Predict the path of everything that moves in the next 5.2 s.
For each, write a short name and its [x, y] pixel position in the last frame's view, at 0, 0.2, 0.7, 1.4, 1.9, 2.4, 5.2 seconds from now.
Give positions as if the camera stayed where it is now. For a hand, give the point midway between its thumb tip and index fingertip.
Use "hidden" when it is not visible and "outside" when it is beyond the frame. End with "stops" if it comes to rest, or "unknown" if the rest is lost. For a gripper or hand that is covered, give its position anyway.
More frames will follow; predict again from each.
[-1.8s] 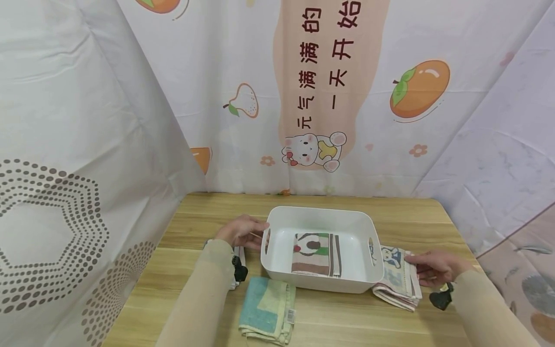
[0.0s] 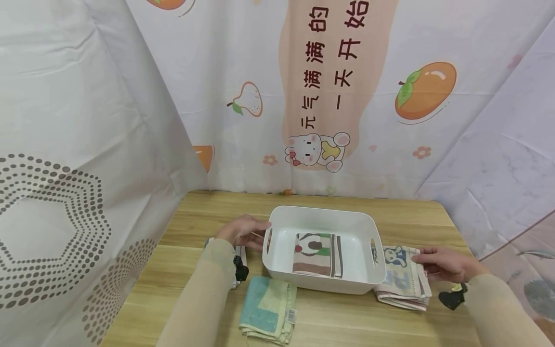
cream folded towel with blue bear print: [403, 277] [405, 276] [409, 274] [412, 273] [412, 269] [413, 262] hidden
right hand: [417, 263] [419, 262] [424, 261] [428, 259] [431, 256] [432, 249] unknown

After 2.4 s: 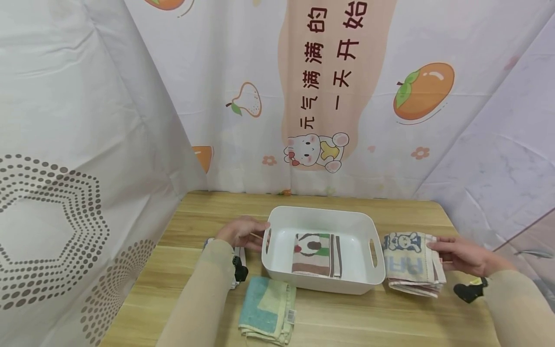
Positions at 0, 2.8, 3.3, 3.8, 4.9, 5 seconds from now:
cream folded towel with blue bear print: [412, 262] hidden hidden hidden [390, 230] [388, 230]

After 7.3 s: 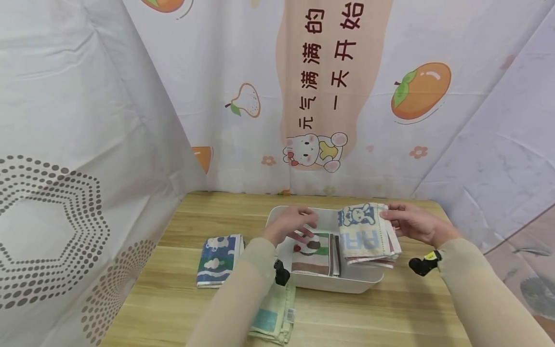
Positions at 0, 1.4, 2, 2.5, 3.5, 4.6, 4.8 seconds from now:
cream folded towel with blue bear print: [367, 233] [351, 231] [339, 230] [329, 234] [319, 244] [321, 248] [321, 249]
left hand: [316, 219] [331, 216] [322, 213] [313, 214] [306, 226] [305, 233] [306, 235]
right hand: [381, 216] [365, 212] [355, 215] [344, 216] [335, 229] [336, 238] [336, 240]

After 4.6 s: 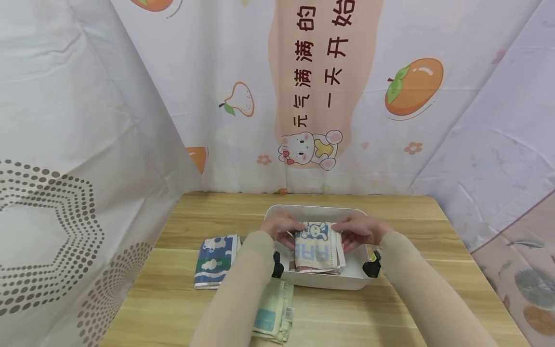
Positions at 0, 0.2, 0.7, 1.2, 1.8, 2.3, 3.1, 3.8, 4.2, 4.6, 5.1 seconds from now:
left hand: [302, 232] [302, 233] [300, 234] [298, 236] [297, 238] [296, 238] [294, 241] [293, 238] [292, 232] [292, 223] [285, 216]
right hand: [332, 236] [333, 237] [330, 239] [329, 241] [328, 243] [329, 244] [329, 246] [330, 246] [334, 238] [341, 231] [348, 226]

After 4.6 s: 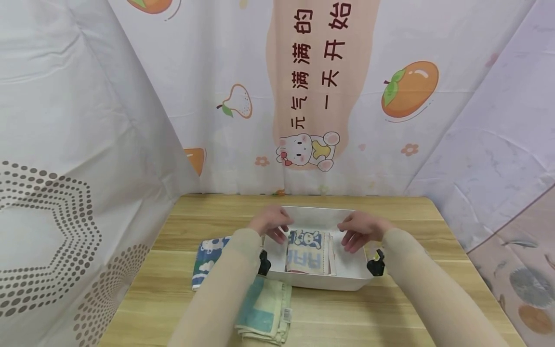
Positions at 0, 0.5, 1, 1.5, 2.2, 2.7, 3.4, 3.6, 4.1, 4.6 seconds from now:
left hand: [290, 224] [283, 217] [275, 213] [261, 211] [238, 215] [226, 219] [215, 223] [212, 223] [202, 227] [195, 235]
right hand: [338, 231] [346, 226] [355, 224] [364, 224] [370, 226] [370, 231] [369, 239] stops

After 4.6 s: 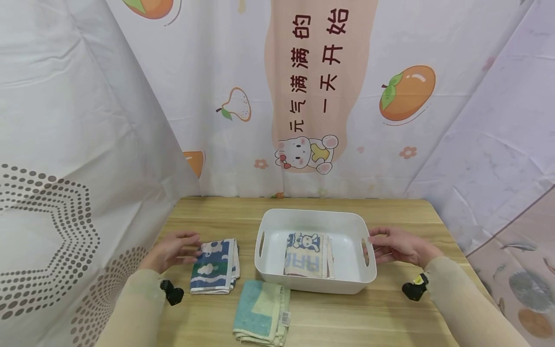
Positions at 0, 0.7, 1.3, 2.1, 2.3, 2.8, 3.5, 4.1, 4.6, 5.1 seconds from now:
dark blue and green patterned folded towel: [214, 267] [214, 267] [214, 267] [219, 260] [219, 261] [221, 261] [223, 261] [222, 260] [223, 259] [226, 251]
left hand: [194, 238] [191, 244] [192, 247] [194, 253] [195, 255] [198, 259] [197, 257] [198, 259] [198, 257] [198, 248]

